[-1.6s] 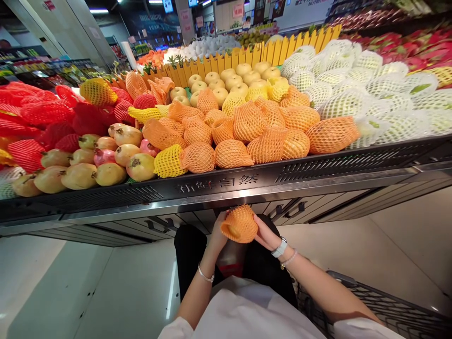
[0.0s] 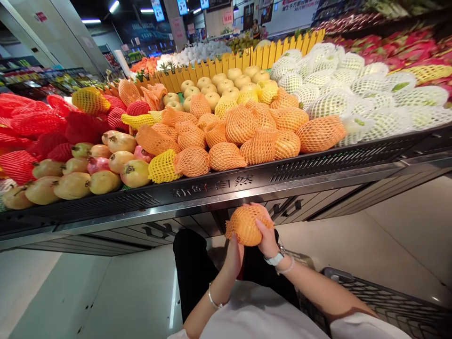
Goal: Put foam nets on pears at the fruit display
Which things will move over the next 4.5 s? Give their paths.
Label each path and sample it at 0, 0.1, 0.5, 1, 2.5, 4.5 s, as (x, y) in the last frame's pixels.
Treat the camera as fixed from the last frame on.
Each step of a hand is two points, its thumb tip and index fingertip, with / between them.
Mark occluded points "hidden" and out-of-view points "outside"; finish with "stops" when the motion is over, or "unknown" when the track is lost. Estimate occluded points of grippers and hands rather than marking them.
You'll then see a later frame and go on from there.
pear in orange foam net: (249, 225) (251, 220) (249, 221) (248, 227) (161, 91) hidden
left hand: (234, 229)/(238, 220) (242, 227)/(239, 220) (259, 243)/(238, 212) (255, 239)/(234, 217) (182, 118)/(142, 80) unknown
right hand: (253, 219)/(252, 203) (260, 211)/(255, 206) (255, 208)/(246, 209) (255, 210)/(250, 199) (259, 218)/(257, 197) outside

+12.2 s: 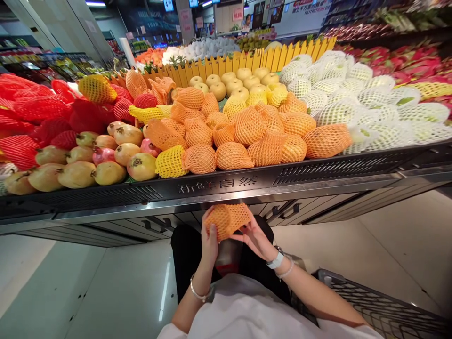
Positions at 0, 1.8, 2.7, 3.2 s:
orange foam net: (226, 219) (213, 94) hidden hidden
yellow pear: (219, 220) (213, 94) hidden hidden
yellow foam net: hidden hidden outside (405, 333)
left hand: (214, 223)/(213, 208) (173, 229)/(176, 225) (230, 234)/(231, 230) (216, 238)/(215, 234)
right hand: (251, 226)/(243, 205) (220, 74)/(224, 52) unknown

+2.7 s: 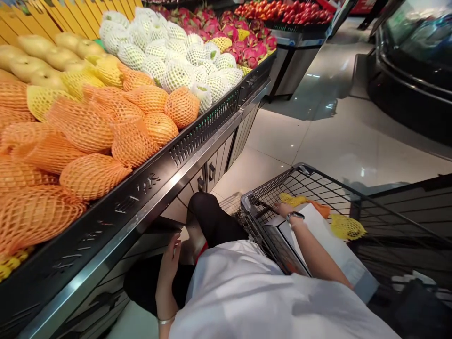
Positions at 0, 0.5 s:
left hand: (180, 243)/(180, 236) (171, 260)/(170, 255)

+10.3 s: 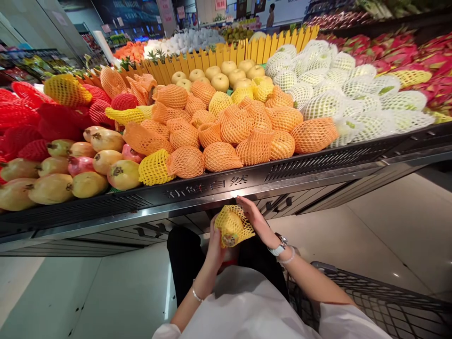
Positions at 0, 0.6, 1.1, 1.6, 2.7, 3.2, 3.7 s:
yellow foam net: (234, 226) (234, 226) (236, 230) (234, 226) (231, 239) (224, 65) (224, 86)
yellow pear: (230, 227) (233, 227) (236, 230) (234, 226) (231, 239) (224, 65) (224, 86)
left hand: (217, 225)/(220, 215) (217, 221)/(235, 220) (218, 219)/(240, 221) (226, 229)/(230, 219) (219, 253)/(227, 217) unknown
right hand: (254, 220)/(239, 198) (256, 247)/(243, 207) (238, 218)/(233, 213) (247, 210)/(246, 201) (234, 259)/(227, 237) (226, 81)/(219, 55) (224, 72)/(223, 58)

